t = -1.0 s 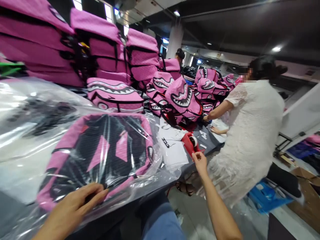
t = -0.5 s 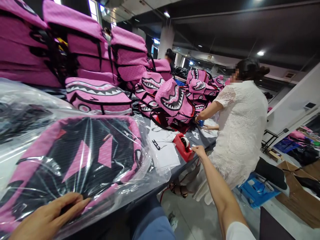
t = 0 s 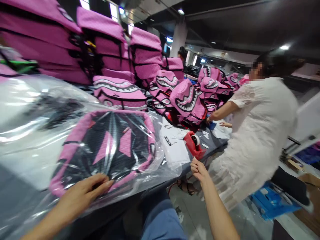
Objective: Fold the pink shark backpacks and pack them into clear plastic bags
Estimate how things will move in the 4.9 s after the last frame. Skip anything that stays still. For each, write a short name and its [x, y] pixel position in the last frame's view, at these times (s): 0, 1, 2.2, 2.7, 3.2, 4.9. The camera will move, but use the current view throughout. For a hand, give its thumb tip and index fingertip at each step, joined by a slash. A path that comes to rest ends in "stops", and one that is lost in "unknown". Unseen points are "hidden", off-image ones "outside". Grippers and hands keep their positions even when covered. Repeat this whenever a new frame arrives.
pink shark backpack in clear plastic bag: [106, 152] [117, 144] hidden hidden [121, 147] [126, 151]
right hand: [195, 154]/[199, 161] [124, 192]/[132, 175] [201, 146]/[201, 148] [206, 147]/[207, 153] [181, 160]/[183, 169] unknown

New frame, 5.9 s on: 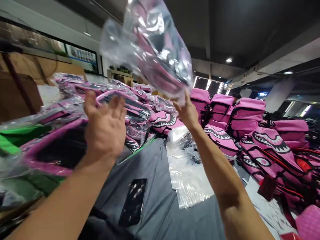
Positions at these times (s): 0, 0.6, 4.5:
pink shark backpack: [165, 123] [165, 123] [214, 216]
left hand: [116, 109]/[112, 99] [144, 161]/[145, 161] [223, 171]/[215, 171]

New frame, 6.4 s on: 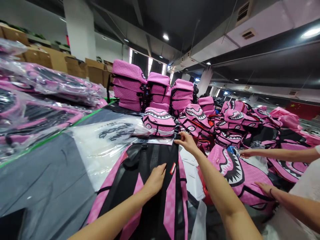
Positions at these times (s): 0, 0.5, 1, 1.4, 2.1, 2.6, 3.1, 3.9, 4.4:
pink shark backpack: [145, 190] [144, 190] [146, 181] [148, 187] [146, 202] [144, 193] [145, 187] [145, 179] [143, 182]
left hand: [172, 169]/[172, 174] [161, 227]/[151, 230] [140, 138]/[136, 143] [149, 149]/[147, 150] [155, 163]/[149, 156] [161, 173]/[160, 161] [160, 172]/[159, 161] [160, 172]/[159, 163] [160, 170]/[159, 160]
right hand: [172, 141]/[175, 138] [166, 151]/[167, 145] [163, 156]/[162, 147] [160, 160]/[162, 148] [158, 161]/[161, 157] [168, 155]/[165, 148] unknown

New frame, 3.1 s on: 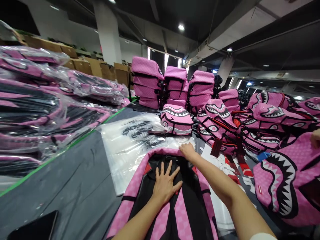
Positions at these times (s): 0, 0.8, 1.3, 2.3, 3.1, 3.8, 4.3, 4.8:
pink shark backpack: [165, 197] [166, 186] [165, 190] [165, 206] [154, 204] [166, 208] [165, 189] [166, 184]
left hand: [180, 180]/[179, 166] [180, 180]/[178, 168] [180, 179]/[179, 166] [174, 176]/[178, 162] [173, 236]/outside [174, 216]/[183, 202] [152, 160]/[154, 162] [151, 147]/[149, 149]

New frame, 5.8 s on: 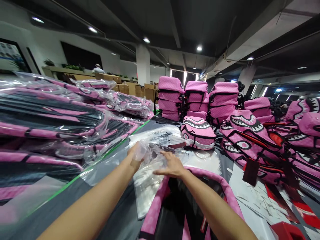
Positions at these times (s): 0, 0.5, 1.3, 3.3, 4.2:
clear plastic bag: [140, 163] [132, 169] [89, 220] [183, 155] [188, 164]
right hand: [155, 173]/[161, 154] [170, 167]/[170, 169] [163, 166]/[158, 169] [224, 177]/[228, 179] [222, 190]/[221, 184]

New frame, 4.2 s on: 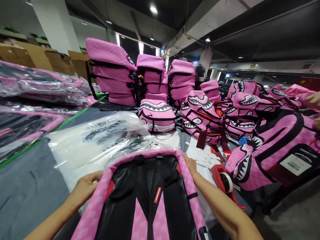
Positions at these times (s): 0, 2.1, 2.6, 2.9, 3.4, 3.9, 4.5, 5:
pink shark backpack: [147, 200] [147, 200] [148, 193] [148, 188] [146, 186] [145, 191] [144, 199] [144, 199]
clear plastic bag: [145, 147] [136, 211] [134, 222] [134, 214] [134, 209] [128, 215] [119, 224] [119, 224]
right hand: [180, 159]/[180, 155] [218, 225]/[211, 222] outside outside/[160, 224] [165, 222]/[162, 216] outside/[198, 227] outside outside

